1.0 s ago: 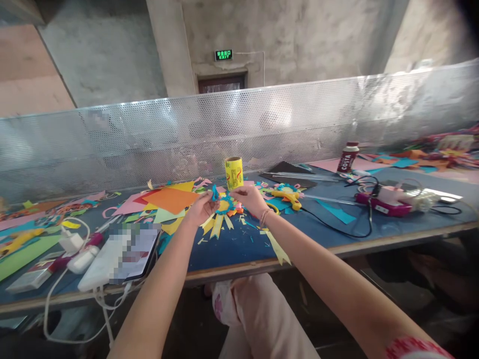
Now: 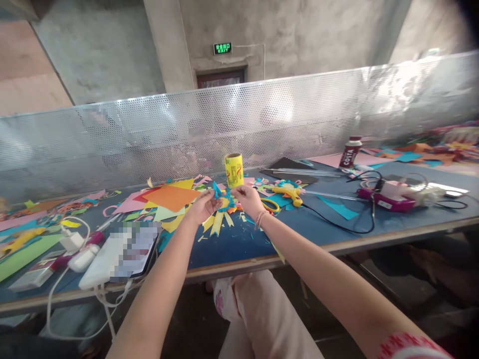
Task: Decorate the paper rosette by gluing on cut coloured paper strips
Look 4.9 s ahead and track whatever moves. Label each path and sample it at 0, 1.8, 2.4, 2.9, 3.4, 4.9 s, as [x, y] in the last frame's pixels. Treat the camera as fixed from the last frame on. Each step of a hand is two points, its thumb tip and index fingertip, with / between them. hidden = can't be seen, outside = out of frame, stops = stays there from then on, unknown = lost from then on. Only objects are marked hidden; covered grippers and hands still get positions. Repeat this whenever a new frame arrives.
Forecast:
small blue paper strip: [216, 189] [214, 190] [213, 190] [219, 192] [223, 192] [243, 183]
left hand: [216, 191]/[215, 191] [213, 193]/[211, 193] [216, 192]/[211, 194] [221, 196]/[215, 195] [225, 192]/[219, 195] [218, 204]/[210, 204]
right hand: [231, 191]/[233, 196] outside [234, 181]/[238, 192] [226, 208]/[226, 203] [223, 203]/[229, 196] [243, 186]/[249, 188]

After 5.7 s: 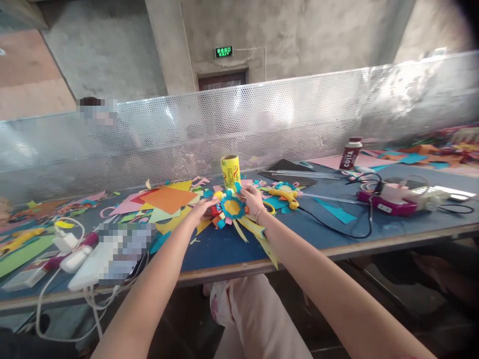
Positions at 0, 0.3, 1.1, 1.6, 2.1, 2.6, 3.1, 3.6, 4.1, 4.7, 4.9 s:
blue and yellow paper rosette: [233, 207] [229, 206] [208, 195] [210, 196] [212, 195] [213, 194] [213, 193] [215, 193] [214, 193] [216, 191] [216, 190]
right hand: [237, 189]/[243, 192] [237, 187]/[244, 190] [239, 190]/[244, 188] [230, 197]/[233, 194] [232, 194]/[234, 191] [232, 194]/[233, 191] [235, 196]/[234, 190] [235, 196]/[235, 188] [237, 194]/[236, 187] [236, 193]/[236, 186] [236, 189]/[236, 186]

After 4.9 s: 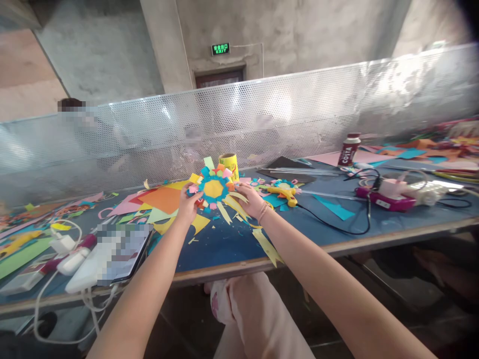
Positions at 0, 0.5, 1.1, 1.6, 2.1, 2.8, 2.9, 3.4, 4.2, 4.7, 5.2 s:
blue and yellow paper rosette: [214, 188] [214, 190] [215, 190] [212, 188] [213, 188] [214, 189] [214, 189] [212, 188] [219, 191] [226, 193] [226, 194]
left hand: [204, 192]/[192, 185] [205, 193]/[193, 186] [205, 193]/[194, 186] [203, 192]/[193, 186] [204, 192]/[193, 186] [204, 193]/[194, 186] [204, 193]/[194, 186] [204, 194]/[194, 191] [207, 195]/[209, 198] [214, 200]/[219, 203] [215, 200]/[218, 203]

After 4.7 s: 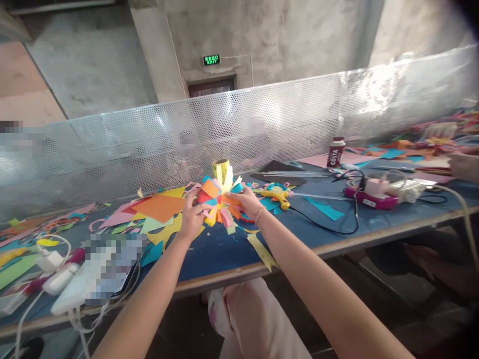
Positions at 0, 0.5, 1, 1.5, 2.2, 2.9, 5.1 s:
blue and yellow paper rosette: [219, 199] [219, 200] [215, 197] [192, 181] [201, 194] [210, 207] [213, 217]
left hand: [208, 206]/[212, 209] [209, 206]/[211, 209] [204, 202]/[206, 200] [188, 192]/[183, 193] [189, 194]/[188, 194] [199, 201]/[197, 197] [202, 205]/[205, 199]
right hand: [225, 194]/[231, 191] [227, 192]/[233, 189] [238, 183]/[243, 182] [240, 182]/[244, 185] [233, 189]/[239, 191] [230, 195]/[236, 200] [228, 194]/[224, 190]

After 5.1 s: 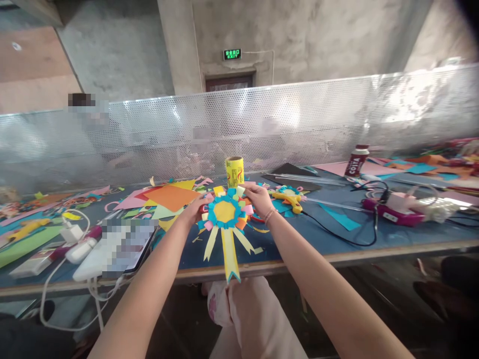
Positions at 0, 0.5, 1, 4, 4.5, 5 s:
red paper sheet: [145, 193] [145, 193] [145, 193] [103, 147] [131, 159] [163, 111]
red and yellow scissors: [257, 216] [257, 216] [257, 216] hidden [247, 173] [253, 165]
left hand: [215, 199]/[217, 193] [219, 204]/[217, 201] [214, 198]/[213, 204] [78, 140]/[78, 138] [137, 148]/[143, 149] [131, 107]/[125, 103]
right hand: [241, 190]/[237, 187] [243, 199]/[239, 196] [246, 202]/[238, 198] unknown

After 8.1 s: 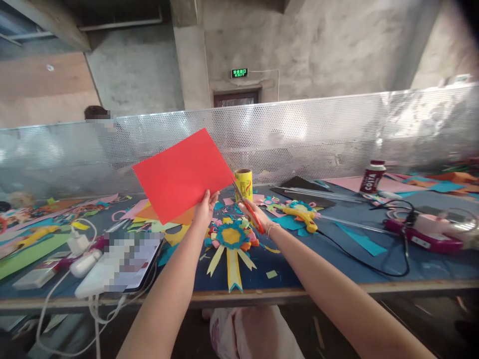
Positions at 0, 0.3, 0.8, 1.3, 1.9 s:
red paper sheet: [184, 176] [190, 174] [191, 174] stops
left hand: [209, 189]/[208, 186] [215, 189]/[213, 186] [216, 190]/[214, 188] stops
right hand: [238, 204]/[238, 206] [236, 204]/[236, 207] [237, 203]/[238, 208] [236, 203]/[242, 210] [238, 201]/[245, 213]

